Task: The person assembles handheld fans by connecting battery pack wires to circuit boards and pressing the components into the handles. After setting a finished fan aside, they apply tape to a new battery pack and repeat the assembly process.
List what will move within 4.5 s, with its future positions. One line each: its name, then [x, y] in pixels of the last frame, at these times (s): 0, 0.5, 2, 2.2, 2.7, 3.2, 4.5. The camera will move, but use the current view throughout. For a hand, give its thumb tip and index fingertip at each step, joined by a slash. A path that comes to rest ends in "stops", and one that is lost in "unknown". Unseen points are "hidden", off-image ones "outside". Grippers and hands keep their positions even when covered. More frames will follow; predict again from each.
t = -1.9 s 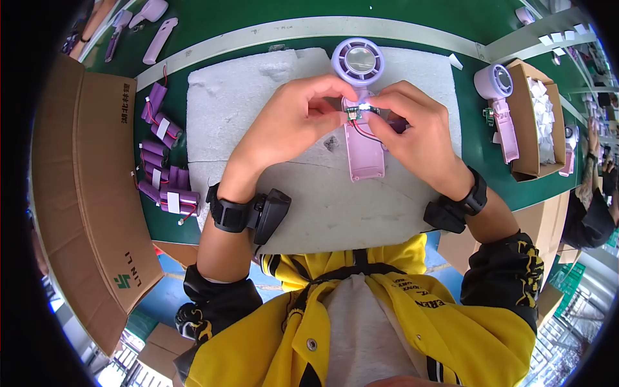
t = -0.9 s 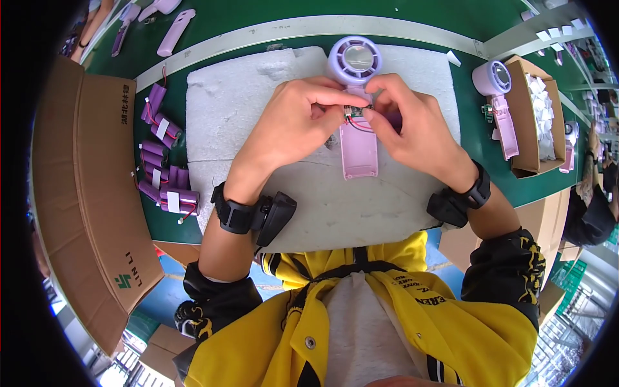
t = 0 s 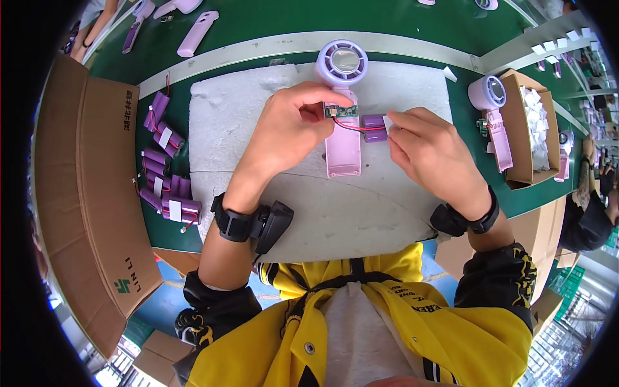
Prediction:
purple battery pack: [379, 128] [374, 129] [382, 153] [384, 155] [387, 142] [349, 148] [340, 137]
white tape backing strip: [389, 123] [385, 125] outside hidden hidden hidden hidden
left hand: [326, 124]/[348, 104] [321, 125]/[343, 107] [326, 122]/[344, 99] [332, 125]/[345, 99] [337, 121]/[346, 98] [335, 115]/[346, 96] [339, 135]/[349, 97]
right hand: [395, 142]/[399, 136] [394, 143]/[397, 135] [379, 159]/[367, 132] [383, 167]/[356, 129] [403, 179]/[362, 106] [362, 184]/[350, 121] [341, 163]/[347, 117]

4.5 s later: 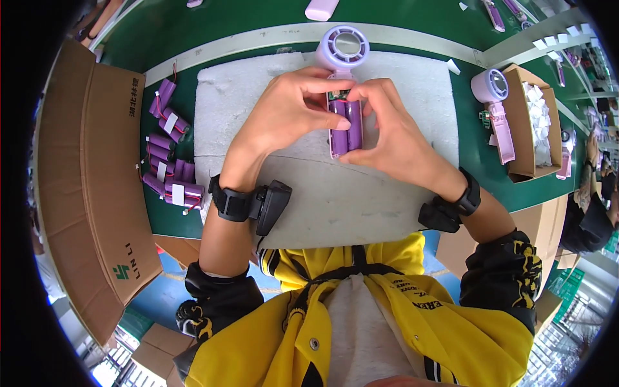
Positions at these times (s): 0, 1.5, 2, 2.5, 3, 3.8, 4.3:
lilac handheld fan with open handle: [343, 91] outside outside outside outside outside hidden
lilac handheld fan with open handle: hidden outside outside [341, 118] [362, 106] [368, 106] [369, 110]
purple battery pack: [184, 193] [184, 193] [184, 193] [184, 193] [203, 211] [407, 120] [388, 139]
left hand: [344, 125]/[354, 87] [389, 92]/[393, 74] [377, 45]/[354, 19] [387, 85]/[376, 68] [381, 117]/[380, 100] [351, 139]/[352, 119] [357, 135]/[355, 120]
right hand: [346, 152]/[352, 107] outside outside [298, 67]/[306, 42] [222, 170]/[233, 167] [380, 117]/[401, 113] [367, 132]/[377, 127]

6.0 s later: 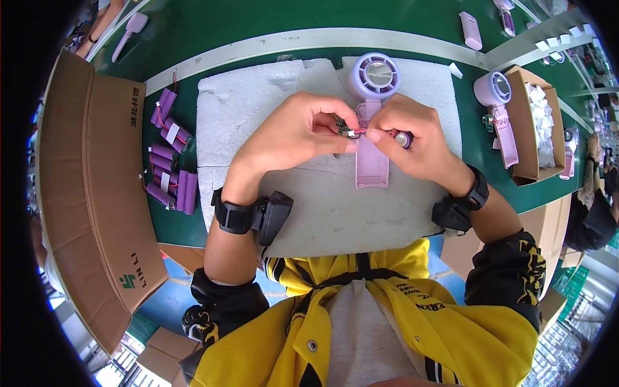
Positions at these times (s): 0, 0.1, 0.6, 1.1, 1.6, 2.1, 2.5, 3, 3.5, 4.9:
purple battery pack: [403, 139] [404, 137] [398, 141] [395, 143] [395, 140] [396, 140] [396, 141] [395, 138] [399, 134] [403, 125]
left hand: [351, 147]/[353, 136] [355, 145]/[354, 134] [353, 133]/[356, 125] [346, 140]/[357, 126] [344, 139]/[359, 121] [341, 138]/[348, 117] [344, 139]/[340, 118] [342, 133]/[361, 109] [351, 130]/[364, 107] [357, 132]/[361, 104]
right hand: [371, 135]/[382, 135] [371, 132]/[383, 133] [369, 133]/[375, 131] [366, 135]/[367, 131] [365, 137]/[369, 133] [365, 136]/[372, 133] [365, 135]/[372, 133] [366, 139]/[369, 127] [368, 130]/[372, 107] [374, 118]/[382, 104]

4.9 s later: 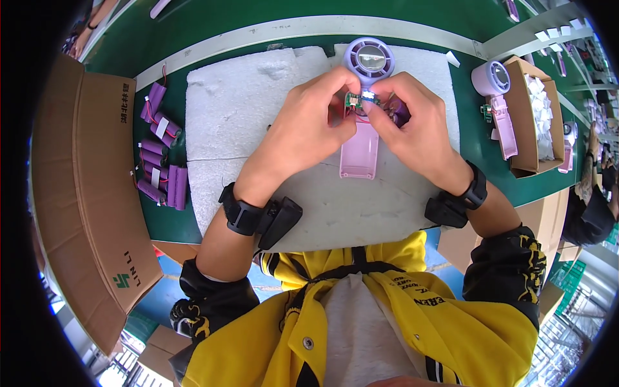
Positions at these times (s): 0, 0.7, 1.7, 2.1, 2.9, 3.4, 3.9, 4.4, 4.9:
lilac handheld fan with open handle: [364, 106] [363, 107] [364, 106] [361, 106] [342, 89] [342, 90] [344, 89] [343, 87] [337, 83]
purple battery pack: [399, 113] [400, 121] [401, 117] [403, 125] [383, 105] [382, 106] [385, 106] [391, 103] [386, 111]
white tape backing strip: hidden hidden hidden hidden [395, 100] [392, 99] [396, 101] [468, 25] hidden
left hand: [351, 121]/[354, 92] [348, 126]/[357, 94] [347, 124]/[366, 101] [343, 122]/[370, 100] [326, 105]/[350, 83] [332, 105]/[351, 82] [333, 103]/[353, 82] [334, 103]/[352, 80] [333, 99]/[346, 73]
right hand: [368, 106]/[376, 92] [372, 115]/[375, 100] [371, 109]/[375, 96] [377, 130]/[369, 97] [400, 111]/[402, 103] [399, 116]/[401, 104] [403, 115]/[405, 108] [450, 55]/[456, 37] [380, 126]/[372, 97]

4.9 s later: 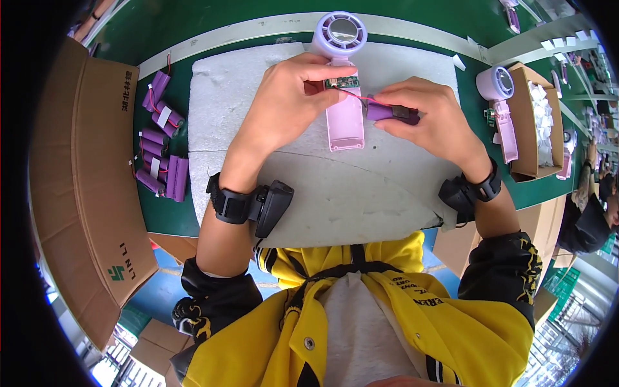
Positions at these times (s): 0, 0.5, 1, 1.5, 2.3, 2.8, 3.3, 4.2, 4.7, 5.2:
lilac handheld fan with open handle: [343, 80] [346, 82] [348, 82] [350, 83] [354, 83] [356, 82] [368, 93] [405, 30] outside outside
purple battery pack: [392, 110] [390, 138] [396, 122] [366, 131] [362, 124] [361, 118] [368, 134] [405, 54] outside outside
purple battery pack: [167, 119] [167, 119] [167, 119] [167, 119] [167, 119] [167, 119] [167, 119] [167, 119] [167, 119] [174, 71]
white tape backing strip: [163, 117] [163, 117] [163, 117] [163, 117] [163, 117] [163, 117] [163, 117] [163, 117] [163, 117] [172, 64]
left hand: [339, 96]/[353, 71] [344, 99]/[357, 72] [345, 97]/[355, 73] [347, 96]/[357, 73] [341, 91]/[360, 73] [343, 97]/[357, 75] [361, 128]/[368, 91] [368, 76]/[372, 56] [391, 70]/[390, 62] [381, 71]/[375, 66]
right hand: [384, 125]/[378, 96] [394, 143]/[368, 103] [411, 166]/[371, 89] [375, 167]/[359, 104] [369, 151]/[366, 113] [362, 151]/[371, 117] [366, 129]/[365, 96] [402, 70]/[398, 35] [200, 66]/[187, 59] outside

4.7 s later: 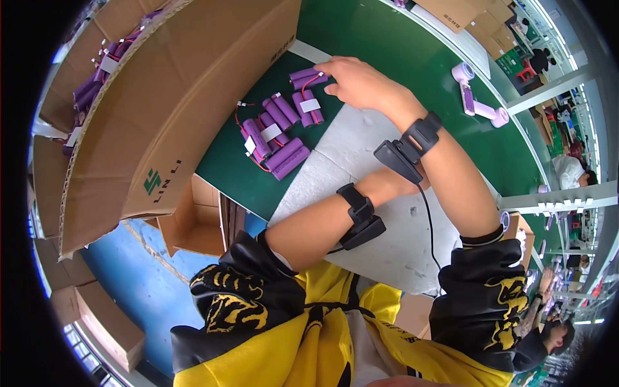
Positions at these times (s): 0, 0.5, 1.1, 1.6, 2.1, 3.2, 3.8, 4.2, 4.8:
purple battery pack: [309, 107] [419, 112] [423, 180] [430, 180] [428, 180] [435, 181] [436, 147] [418, 143] [416, 135]
lilac handheld fan with open handle: [491, 228] [491, 228] [491, 228] [491, 228] [491, 228] [491, 228] [491, 228] [486, 227] [451, 207]
white tape backing strip: [309, 105] [419, 107] [431, 182] hidden hidden hidden [444, 203] [496, 124] [496, 124]
left hand: [438, 177]/[438, 171] [432, 175]/[427, 169] [422, 200]/[423, 182] [421, 178]/[428, 170] [423, 185]/[432, 171] [428, 190]/[438, 169] [420, 154]/[426, 130] [409, 128]/[411, 116] [410, 129]/[413, 112]
right hand: [326, 82]/[319, 67] [475, 110]/[463, 107] [452, 185]/[449, 180] [418, 191]/[414, 195] [420, 191]/[412, 194] [428, 190]/[414, 188] [423, 194]/[417, 195] [484, 190]/[495, 178] [446, 187]/[459, 165]

